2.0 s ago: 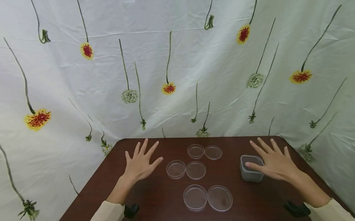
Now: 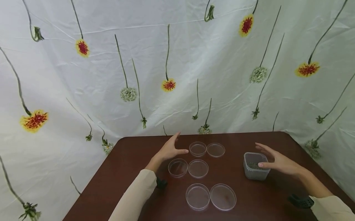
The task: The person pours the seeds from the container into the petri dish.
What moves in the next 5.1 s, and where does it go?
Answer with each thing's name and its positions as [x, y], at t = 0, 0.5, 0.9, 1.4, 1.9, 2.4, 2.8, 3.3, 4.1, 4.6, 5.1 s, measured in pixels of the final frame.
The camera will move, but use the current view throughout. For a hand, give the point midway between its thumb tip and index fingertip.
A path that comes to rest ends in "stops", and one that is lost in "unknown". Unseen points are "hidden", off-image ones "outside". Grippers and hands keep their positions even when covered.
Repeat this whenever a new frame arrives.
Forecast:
clear square seed container: [257, 166] [257, 166] [257, 166] [256, 166] [254, 164] [246, 154] [239, 146] [232, 139] [218, 135] [211, 134] [205, 134]
left hand: [177, 141] [184, 145] [187, 146] stops
right hand: [250, 152] [253, 160] [251, 161] [250, 163] [248, 161] [240, 152] [233, 143] [227, 136] [213, 132] [205, 133] [200, 132]

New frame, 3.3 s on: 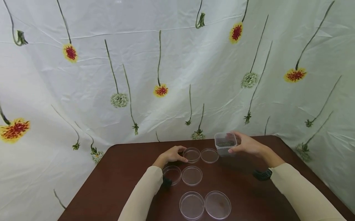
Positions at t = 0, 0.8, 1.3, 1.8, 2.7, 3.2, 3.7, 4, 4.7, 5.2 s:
clear square seed container: [226, 144] [212, 140] [204, 139] [198, 139] [196, 141] stops
right hand: [220, 141] [206, 137] [198, 138] [193, 138] [191, 139] stops

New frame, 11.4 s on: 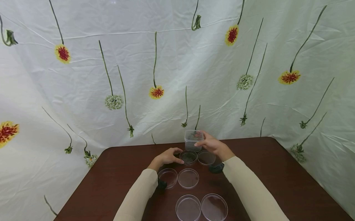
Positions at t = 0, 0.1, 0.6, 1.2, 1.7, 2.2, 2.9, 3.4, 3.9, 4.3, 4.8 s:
clear square seed container: [194, 141] [195, 141] [200, 139] [206, 138] [213, 139] [218, 142] [231, 150] [238, 158] [245, 168] [251, 173] [252, 176]
right hand: [189, 137] [190, 137] [195, 136] [201, 135] [207, 135] [212, 139] [226, 146] [233, 154] [238, 163] [242, 168] [245, 170]

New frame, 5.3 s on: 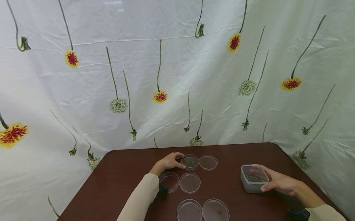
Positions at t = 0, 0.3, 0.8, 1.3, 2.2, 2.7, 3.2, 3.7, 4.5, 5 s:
small clear petri dish lid: [208, 163] [208, 163] [208, 163] [208, 163] [208, 163] [208, 163] [208, 163] [208, 162] [206, 158] [203, 155]
right hand: [247, 174] [247, 172] [247, 163] [234, 151] [210, 148] [200, 149] [202, 156] [203, 162] [199, 158] [194, 154]

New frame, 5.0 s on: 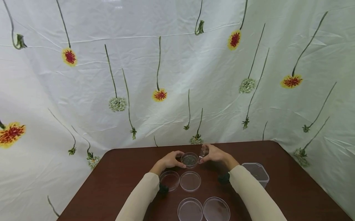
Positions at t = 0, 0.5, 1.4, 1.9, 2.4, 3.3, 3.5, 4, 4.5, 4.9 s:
small clear petri dish lid: [203, 154] [199, 154] [190, 157] stops
left hand: [179, 160] [178, 160] [178, 159] [178, 159] [178, 159] [177, 159] [176, 159] [171, 159] [166, 156] [162, 155]
right hand: [194, 152] [189, 152] [183, 155] [183, 154] [183, 155] [186, 154] [186, 153] [190, 150] [195, 146] [201, 143]

